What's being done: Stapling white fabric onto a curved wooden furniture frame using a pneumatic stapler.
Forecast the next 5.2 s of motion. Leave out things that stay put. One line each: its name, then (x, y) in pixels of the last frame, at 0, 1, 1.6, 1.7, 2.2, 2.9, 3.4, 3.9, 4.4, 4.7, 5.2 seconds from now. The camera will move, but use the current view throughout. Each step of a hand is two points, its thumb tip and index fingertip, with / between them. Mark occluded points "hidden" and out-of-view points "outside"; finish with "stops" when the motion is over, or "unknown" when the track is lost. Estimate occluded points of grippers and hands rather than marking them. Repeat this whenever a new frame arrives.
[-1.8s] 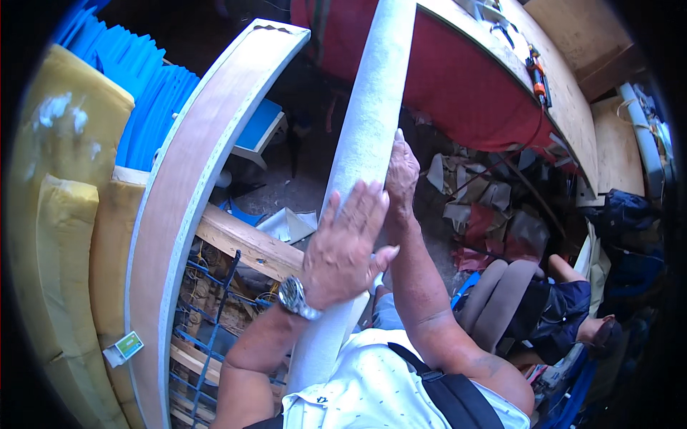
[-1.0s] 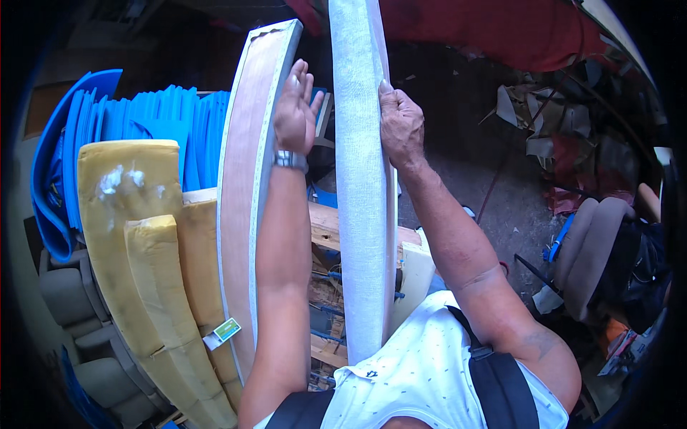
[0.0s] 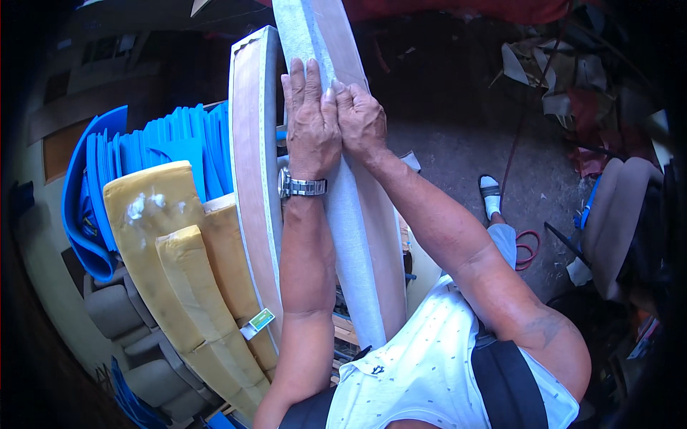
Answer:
long wooden frame panel edged with white fabric: (349, 177) (332, 10) outside outside (374, 9) outside outside outside outside outside (367, 15)
left hand: (329, 95)/(314, 61) (334, 62)/(309, 23) outside outside (373, 2)/outside outside outside outside outside outside outside

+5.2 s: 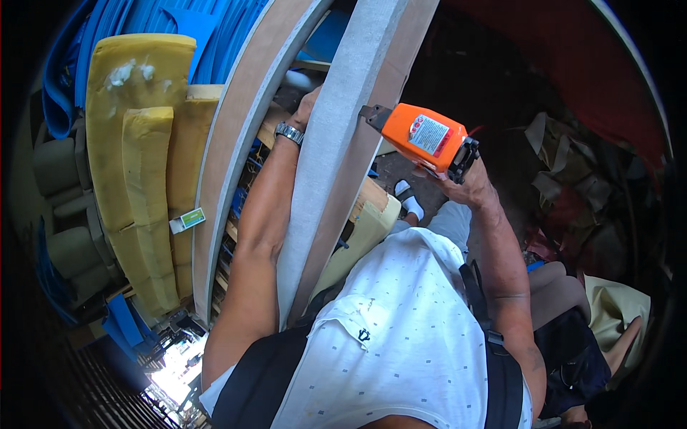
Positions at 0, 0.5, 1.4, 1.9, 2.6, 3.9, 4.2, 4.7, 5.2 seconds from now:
long wooden frame panel edged with white fabric: (343, 134) (323, 166) (313, 168) (322, 182) (336, 185) (360, 92) (355, 81) (355, 73) (316, 210)
orange pneumatic stapler: (425, 138) (396, 161) (385, 189) (374, 195) (393, 217) hidden hidden hidden hidden
left hand: (319, 94)/(343, 87) (293, 113)/(309, 96) (269, 86)/(290, 77) (300, 145)/(294, 104) (329, 179)/(304, 132) (343, 171)/(286, 122) (349, 129)/(280, 83) (363, 109)/(297, 75) (286, 276)/(265, 239)
right hand: (415, 174)/(420, 151) (392, 193)/(400, 170) (380, 203)/(386, 177) (373, 202)/(381, 178) (399, 236)/(408, 212) unknown

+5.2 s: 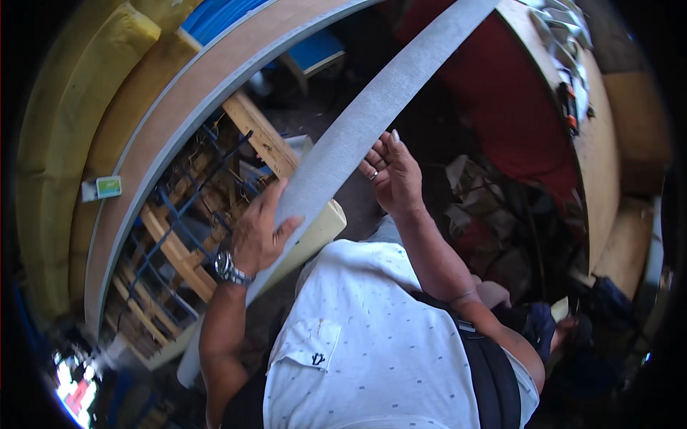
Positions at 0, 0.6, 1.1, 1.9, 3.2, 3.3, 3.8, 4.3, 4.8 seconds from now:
long wooden frame panel edged with white fabric: (335, 159) (328, 185) (307, 188) (310, 147) (344, 168) (353, 169) (455, 119) (476, 54) (459, 52)
orange pneumatic stapler: (568, 105) (568, 105) (568, 105) (568, 105) (568, 105) (568, 105) (568, 105) (588, 94) (585, 96)
left hand: (305, 215)/(286, 174) (253, 275)/(256, 236) (232, 223)/(271, 185) (348, 138)/(362, 101) (394, 125)/(406, 91) (400, 131)/(398, 85) (449, 143)/(444, 97) (495, 92)/(480, 51) (484, 89)/(469, 50)
right hand: (398, 129)/(378, 128) (386, 158)/(368, 149) (376, 138)/(363, 134) (357, 119)/(343, 117) (389, 136)/(371, 136) (394, 140)/(374, 140) (463, 154)/(457, 155) (585, 104)/(593, 102) (585, 107)/(587, 105)

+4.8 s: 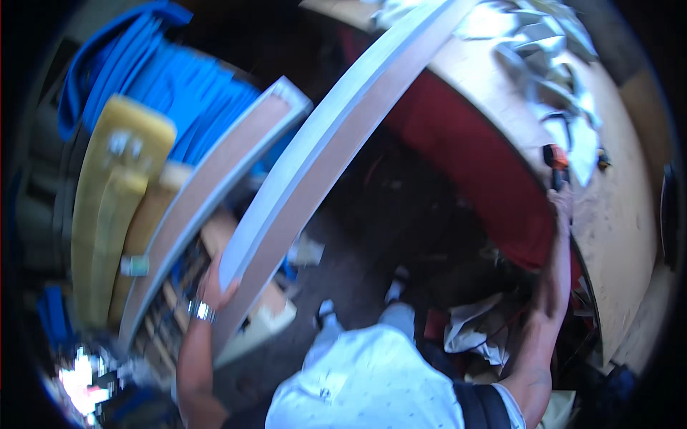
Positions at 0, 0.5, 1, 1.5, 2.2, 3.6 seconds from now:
long wooden frame panel edged with white fabric: (270, 220) (224, 273) (228, 276) (230, 274) (220, 284) (271, 220)
orange pneumatic stapler: (557, 166) (343, 283) (274, 286) (267, 292) (343, 268) (573, 185)
left hand: (235, 282)/(217, 251) (221, 285)/(200, 257) (227, 284)/(205, 255) (224, 281)/(208, 253) (213, 315)/(182, 292) (224, 300)/(194, 279)
right hand: (554, 190)/(561, 181) (312, 315)/(315, 310) (258, 321)/(264, 315) (254, 325)/(256, 317) (317, 307)/(327, 287) (559, 188)/(571, 178)

